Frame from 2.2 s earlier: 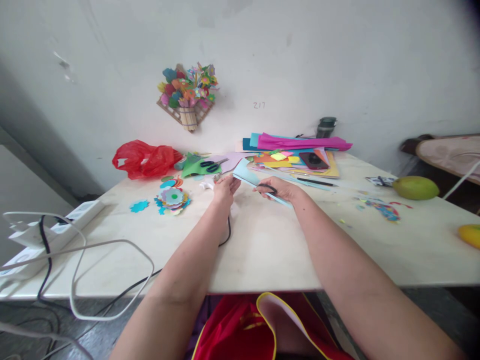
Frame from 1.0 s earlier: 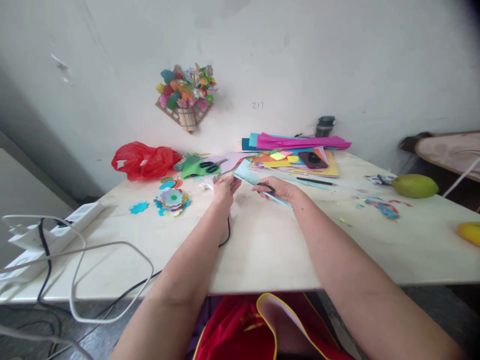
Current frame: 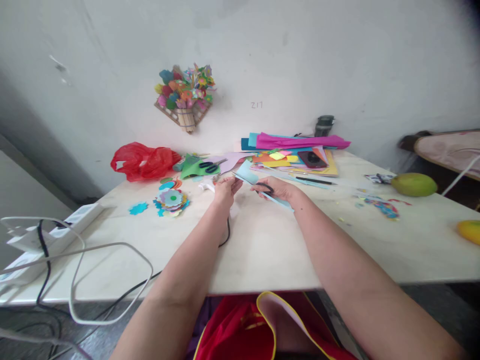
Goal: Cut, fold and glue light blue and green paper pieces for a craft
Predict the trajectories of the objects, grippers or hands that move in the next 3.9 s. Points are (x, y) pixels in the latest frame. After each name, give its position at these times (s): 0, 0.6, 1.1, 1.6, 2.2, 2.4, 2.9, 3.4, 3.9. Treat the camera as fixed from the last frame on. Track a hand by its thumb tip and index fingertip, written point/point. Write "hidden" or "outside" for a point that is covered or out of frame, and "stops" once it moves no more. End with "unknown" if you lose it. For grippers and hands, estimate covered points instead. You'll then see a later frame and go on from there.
wide light blue paper piece: (248, 175) (248, 175) (247, 175) (247, 175) (270, 195) stops
left hand: (237, 177)/(232, 179) (235, 177)/(232, 178) (233, 178)/(232, 177) (233, 178)/(231, 177) (234, 177)/(232, 177) (229, 174)/(227, 175) (227, 172)/(225, 173) (235, 171)/(231, 175) (238, 172)/(235, 178)
right hand: (251, 189)/(256, 193) (249, 190)/(254, 194) (246, 189)/(247, 193) (244, 190)/(249, 193) (246, 187)/(251, 189) (249, 181)/(252, 183) (256, 193)/(259, 193) (243, 180)/(244, 186) (242, 185)/(245, 188)

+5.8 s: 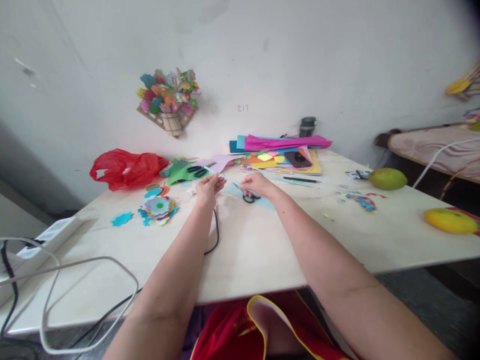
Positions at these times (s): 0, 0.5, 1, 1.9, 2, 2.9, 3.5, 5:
black-handled scissors: (248, 195) (248, 195) (248, 195) (246, 193) (247, 192) (256, 186) stops
wide light blue paper piece: (254, 199) (254, 199) (254, 199) (254, 199) (254, 199) (251, 197) (241, 197) (247, 191)
narrow light blue paper strip: (244, 188) (257, 161) (274, 176) (286, 181) stops
left hand: (219, 172)/(217, 177) (215, 173)/(216, 179) (226, 177)/(226, 182) (231, 179)/(229, 186) (233, 182)/(230, 186) (228, 196)/(232, 184) (225, 192)/(226, 185) (237, 193)/(236, 180)
right hand: (239, 187)/(242, 191) (268, 170)/(267, 170) (276, 177)/(273, 176) (252, 197)/(250, 193) (251, 195)/(249, 191) (258, 183)/(256, 182) (258, 204)/(256, 202) (259, 190)/(254, 189)

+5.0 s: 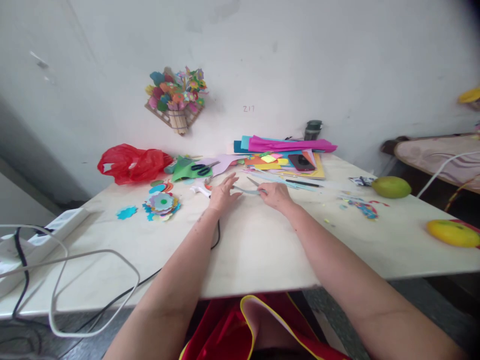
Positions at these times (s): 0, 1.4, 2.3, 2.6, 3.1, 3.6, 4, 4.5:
left hand: (240, 194)/(239, 181) (206, 197)/(212, 194) (247, 198)/(246, 191) (247, 198)/(243, 198) (248, 197)/(242, 198) (248, 197)/(242, 198) (246, 198)/(249, 196) (246, 198)/(247, 197)

